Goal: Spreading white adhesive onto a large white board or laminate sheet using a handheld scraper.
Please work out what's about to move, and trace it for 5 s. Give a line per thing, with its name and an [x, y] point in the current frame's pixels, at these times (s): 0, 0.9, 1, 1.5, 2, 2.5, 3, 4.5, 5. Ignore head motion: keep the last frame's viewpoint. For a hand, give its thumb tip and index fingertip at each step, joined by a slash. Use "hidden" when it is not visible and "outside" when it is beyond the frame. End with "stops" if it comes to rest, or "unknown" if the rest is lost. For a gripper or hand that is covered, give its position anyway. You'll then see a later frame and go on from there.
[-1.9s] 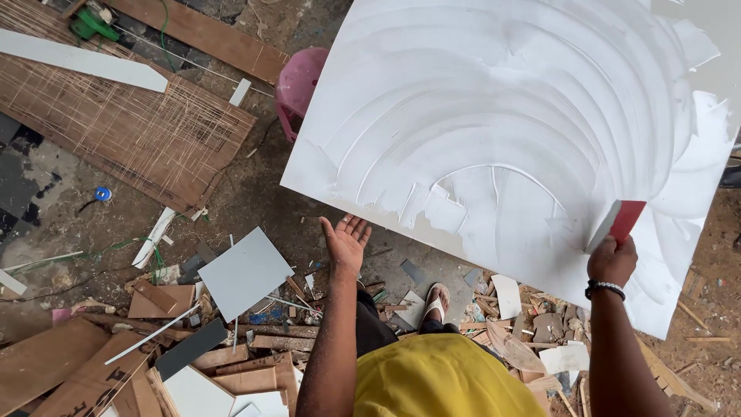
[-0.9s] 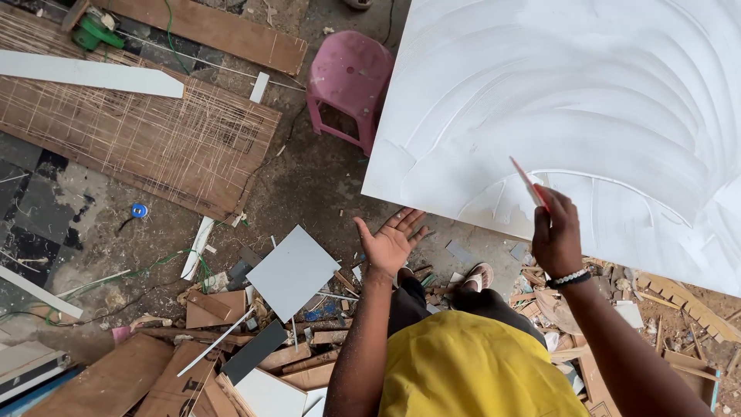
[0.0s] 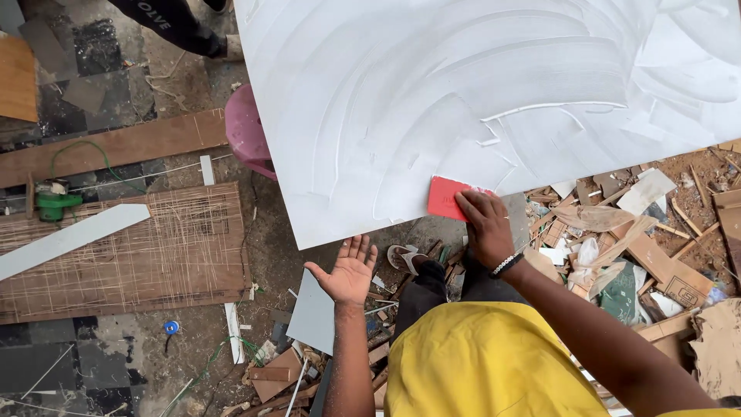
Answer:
red plastic scraper: [449, 198] [653, 88] [647, 81] [380, 234] [415, 175] [508, 154] [489, 237] [450, 188] [702, 254]
left hand: [304, 265]/[352, 235] [284, 277]/[319, 236] [272, 276]/[312, 238] [257, 227]/[312, 212] [263, 217]/[319, 217] [266, 219]/[319, 220] [270, 224]/[319, 222] [266, 238]/[319, 235] [277, 242]/[326, 238]
right hand: [476, 217]/[465, 191] [649, 121]/[650, 99] [643, 106]/[646, 87] [407, 254]/[398, 225] [417, 210]/[423, 184] [501, 184]/[507, 162] [482, 253]/[487, 244] [465, 208]/[466, 194] [698, 270]/[703, 259]

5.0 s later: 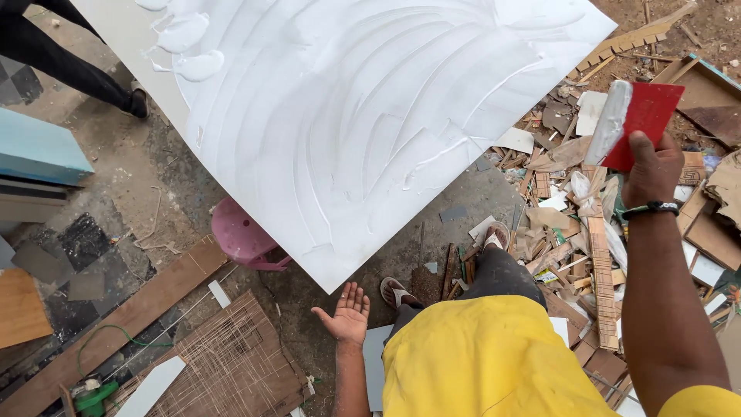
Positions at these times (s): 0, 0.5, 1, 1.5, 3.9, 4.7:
red plastic scraper: [636, 123] [732, 233] [646, 36] [498, 60] hidden outside
left hand: [310, 307]/[349, 283] [392, 248]/[415, 243] [460, 196]/[474, 199] [392, 251]/[401, 230] outside outside
right hand: [641, 135]/[640, 126] [729, 229]/[740, 236] [652, 50]/[644, 39] [515, 80]/[504, 62] unknown

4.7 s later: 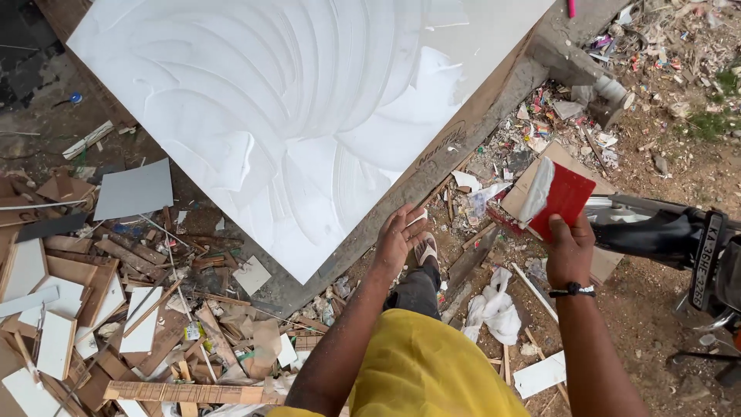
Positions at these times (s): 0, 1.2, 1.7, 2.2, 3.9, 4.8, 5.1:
red plastic scraper: [557, 198] outside outside outside outside [546, 36] [561, 5]
right hand: [555, 217]/[555, 200] outside outside outside outside [545, 11]/[547, 24] outside

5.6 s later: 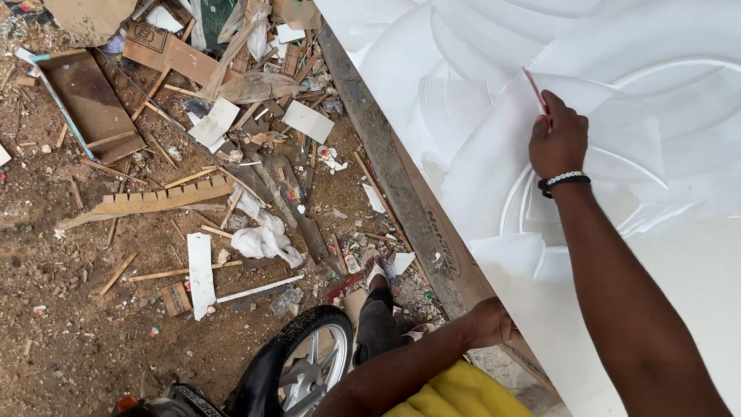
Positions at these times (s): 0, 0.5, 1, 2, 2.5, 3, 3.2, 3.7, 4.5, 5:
red plastic scraper: [536, 95] [437, 243] [604, 358] [670, 103] [453, 301] outside outside [738, 125] outside outside
left hand: [517, 301]/[534, 303] [514, 303]/[532, 311] [499, 314]/[517, 312] [504, 343]/[519, 337] [565, 399]/[565, 379] outside outside/[585, 410] [580, 416]/[554, 393] outside/[588, 416] outside
right hand: [543, 123]/[545, 97] [475, 251]/[455, 234] [622, 385]/[624, 365] [676, 131]/[673, 111] [485, 306]/[465, 295] outside outside outside outside outside

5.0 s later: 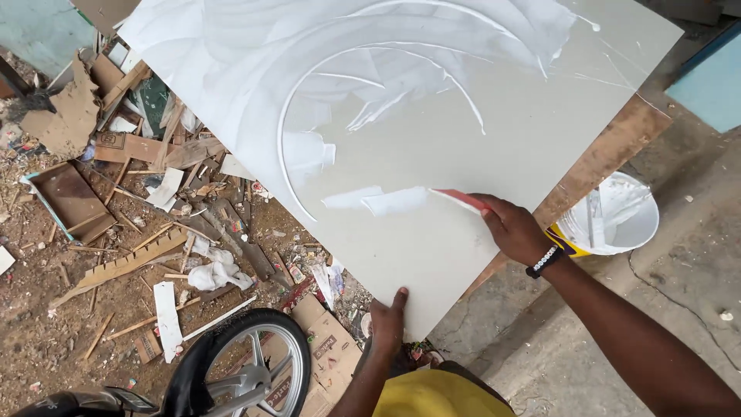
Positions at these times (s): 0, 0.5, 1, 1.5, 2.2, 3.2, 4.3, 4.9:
red plastic scraper: [461, 200] [586, 49] outside [276, 241] [458, 105] [323, 283] [430, 13] [395, 342]
left hand: [404, 289]/[404, 293] [408, 294]/[405, 298] [409, 296]/[395, 311] [407, 287]/[398, 300] [416, 303]/[411, 321] [420, 313]/[417, 323] [423, 322]/[417, 324] [415, 377]/[426, 348]
right hand: [486, 211]/[478, 194] [590, 68]/[589, 63] outside [304, 227]/[282, 231] [487, 97]/[468, 92] [349, 260]/[326, 273] [446, 25]/[434, 17] [419, 305]/[395, 321]

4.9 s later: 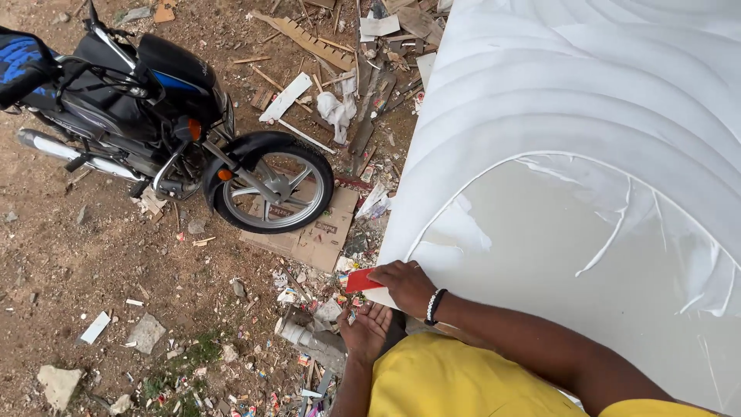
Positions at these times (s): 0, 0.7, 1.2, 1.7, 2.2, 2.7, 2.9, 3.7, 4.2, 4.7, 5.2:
red plastic scraper: [362, 280] outside [472, 176] [360, 271] [352, 296] [362, 329] [361, 328] [376, 319] [536, 173] [496, 317] outside
left hand: [346, 307]/[370, 306] [363, 334]/[387, 325] [320, 350]/[343, 344] [332, 373]/[346, 379] [335, 366]/[346, 370] [339, 400]/[349, 403] outside [339, 415]/[348, 416] outside [383, 403]/[395, 399] [591, 384]/[580, 358]
right hand: [397, 286]/[376, 274] outside [484, 204]/[480, 180] [383, 300]/[363, 277] [380, 315]/[357, 297] [390, 328]/[366, 319] [392, 330]/[366, 326] [408, 319]/[384, 314] [544, 191]/[535, 172] [527, 331]/[510, 318] outside

